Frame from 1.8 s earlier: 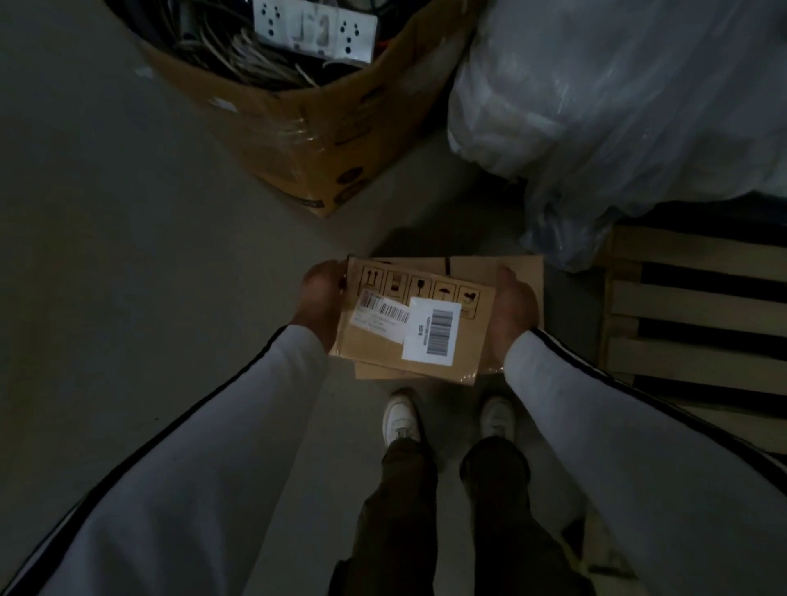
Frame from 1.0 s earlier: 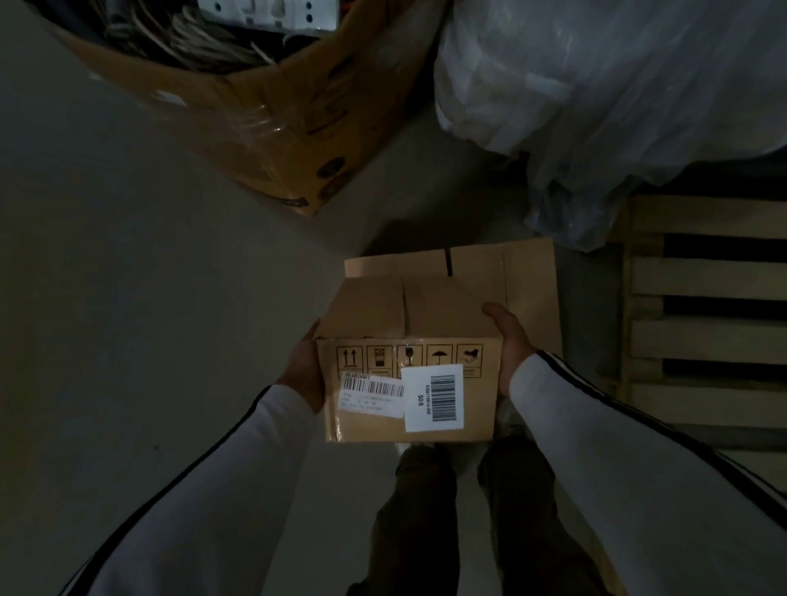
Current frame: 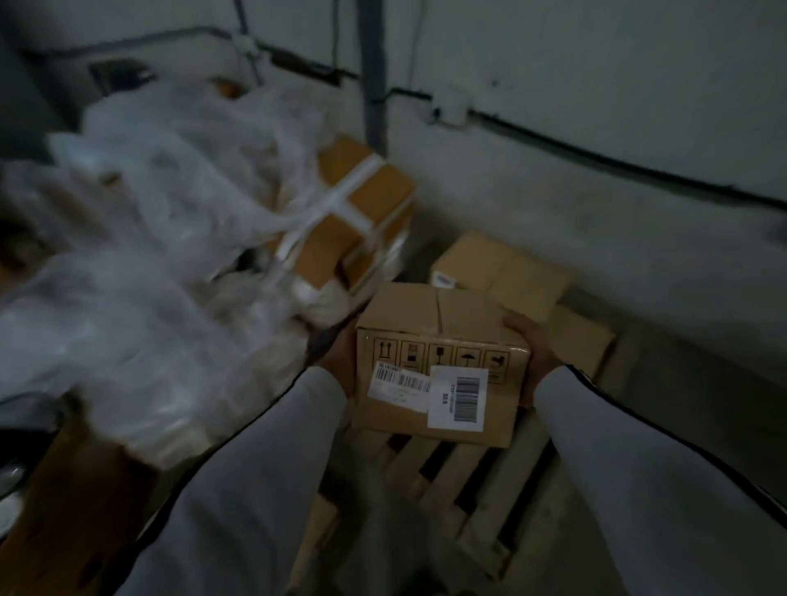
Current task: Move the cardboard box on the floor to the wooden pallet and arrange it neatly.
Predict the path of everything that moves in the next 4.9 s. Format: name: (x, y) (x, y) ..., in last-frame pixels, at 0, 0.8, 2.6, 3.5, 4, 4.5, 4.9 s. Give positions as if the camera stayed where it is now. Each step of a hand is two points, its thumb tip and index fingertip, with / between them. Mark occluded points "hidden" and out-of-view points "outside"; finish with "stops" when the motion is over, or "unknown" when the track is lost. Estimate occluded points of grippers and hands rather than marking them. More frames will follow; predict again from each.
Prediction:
small cardboard box with barcode labels: (439, 365) (580, 336) (568, 346) (573, 343) (574, 341) (578, 342) (576, 335)
left hand: (377, 313)/(395, 341) (578, 242)/(579, 260) (566, 311)/(557, 294) (545, 334)/(559, 308) stops
right hand: (498, 317)/(481, 340) (670, 288)/(654, 294) (620, 324)/(616, 326) (614, 325)/(615, 324) unknown

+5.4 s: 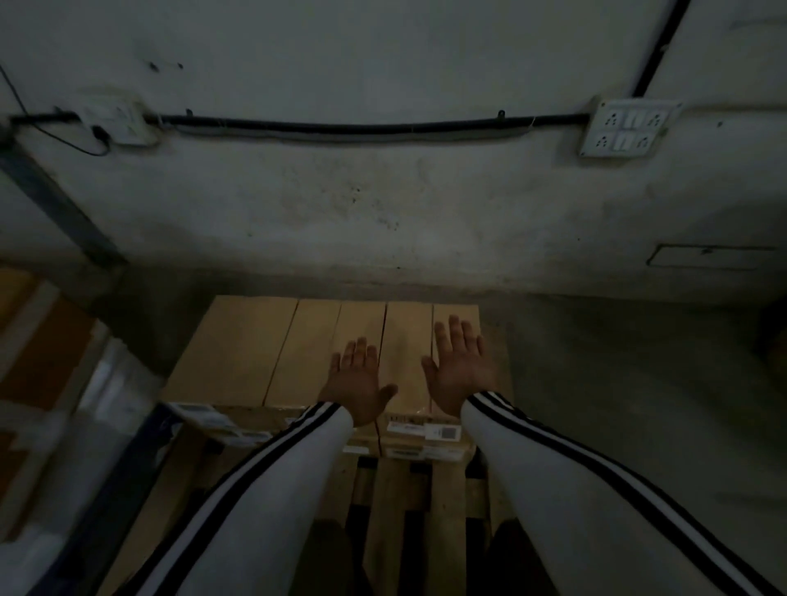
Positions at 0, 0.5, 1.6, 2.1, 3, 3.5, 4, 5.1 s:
left hand: (395, 383)/(369, 342) (290, 307)/(240, 223) unknown
right hand: (425, 354)/(442, 320) (319, 313)/(381, 212) unknown

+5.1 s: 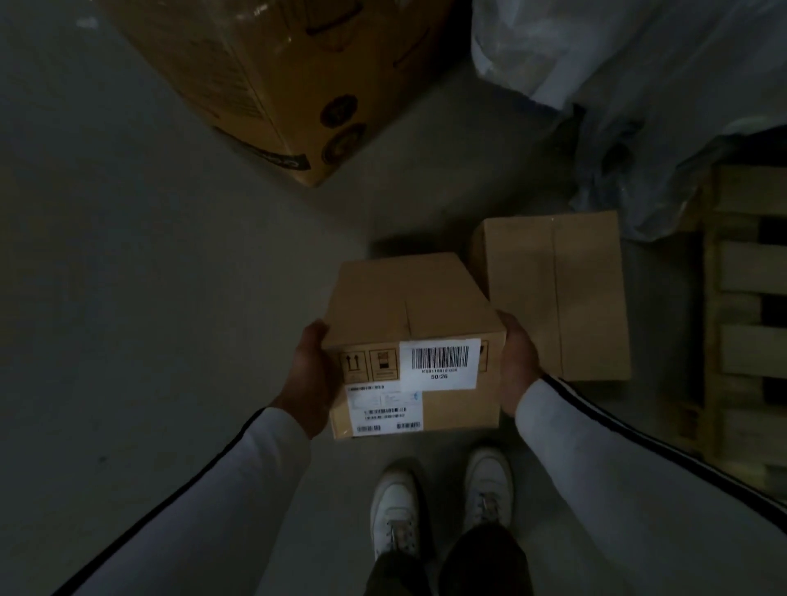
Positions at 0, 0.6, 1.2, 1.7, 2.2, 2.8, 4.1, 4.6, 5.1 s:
small cardboard box with barcode labels: (413, 344) (512, 486) hidden hidden hidden hidden outside outside outside
left hand: (325, 324)/(363, 339) (258, 418)/(370, 459) unknown
right hand: (492, 317)/(481, 341) outside/(668, 408) unknown

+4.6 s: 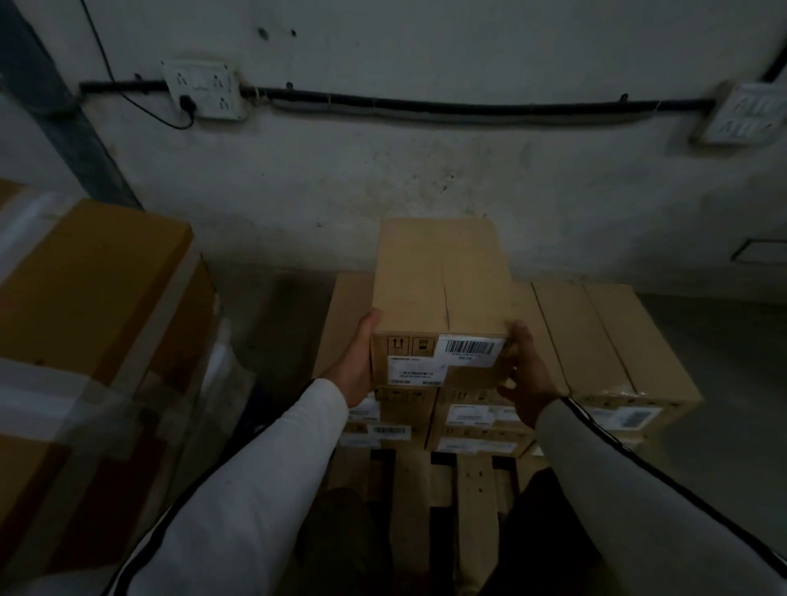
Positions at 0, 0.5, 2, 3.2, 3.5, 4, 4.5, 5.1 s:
left hand: (377, 309)/(408, 332) (384, 371)/(389, 377) (426, 292)/(415, 259) (430, 353)/(412, 273) (436, 349)/(411, 273) (426, 252)/(399, 223) unknown
right hand: (515, 322)/(500, 333) (526, 355)/(506, 351) (481, 233)/(495, 204) (446, 338)/(453, 281) (447, 335)/(455, 282) (484, 242)/(489, 214) unknown

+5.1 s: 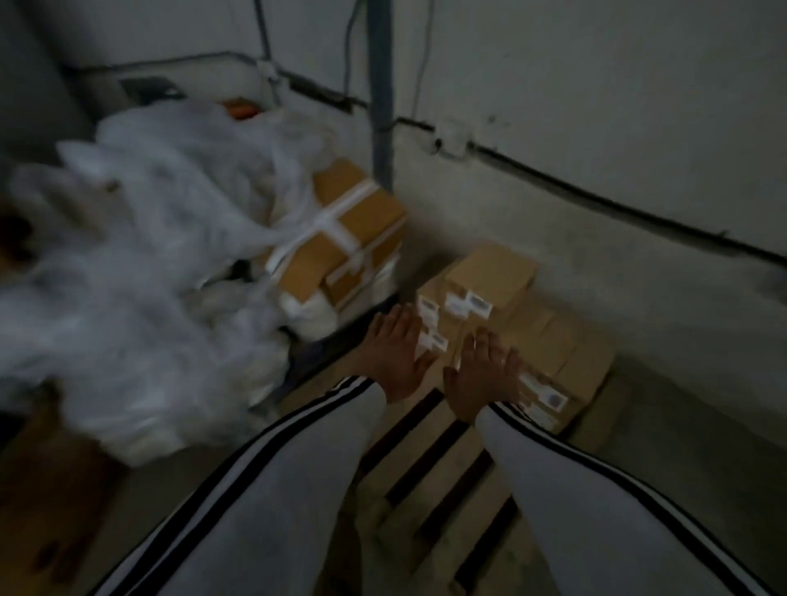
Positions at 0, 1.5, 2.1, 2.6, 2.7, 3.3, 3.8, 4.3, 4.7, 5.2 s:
small cardboard box with barcode labels: hidden (234, 523) (214, 503) (230, 526) (232, 527) (247, 483) (399, 405) (522, 324) (550, 298) (551, 328)
left hand: (435, 348)/(417, 312) (211, 555)/(214, 582) (151, 516)/(163, 516) (171, 555)/(180, 555) (178, 560)/(185, 556) (182, 479)/(214, 480) (352, 355)/(363, 368) (492, 282)/(498, 284) (527, 256)/(527, 276) (526, 300)/(529, 288)
right hand: (446, 362)/(472, 332) (270, 520)/(293, 509) (247, 451)/(248, 469) (255, 481)/(254, 490) (254, 484)/(255, 493) (280, 433)/(277, 455) (453, 372)/(437, 394) (594, 339)/(558, 341) (614, 314)/(584, 317) (593, 339)/(577, 339)

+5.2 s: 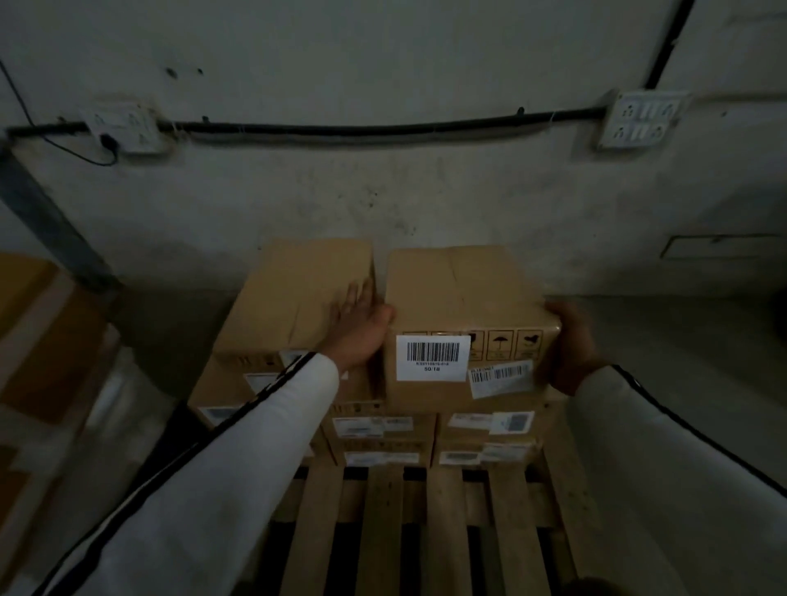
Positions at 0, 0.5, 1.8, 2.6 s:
small cardboard box with barcode labels: (465, 326) (451, 320) (442, 313) (435, 311)
left hand: (393, 302)/(380, 278) (408, 330)/(382, 299) (291, 293)/(249, 312) (393, 349)/(388, 302)
right hand: (543, 301)/(518, 318) (531, 323)/(514, 336) (495, 328)/(500, 314) (475, 321)/(474, 300)

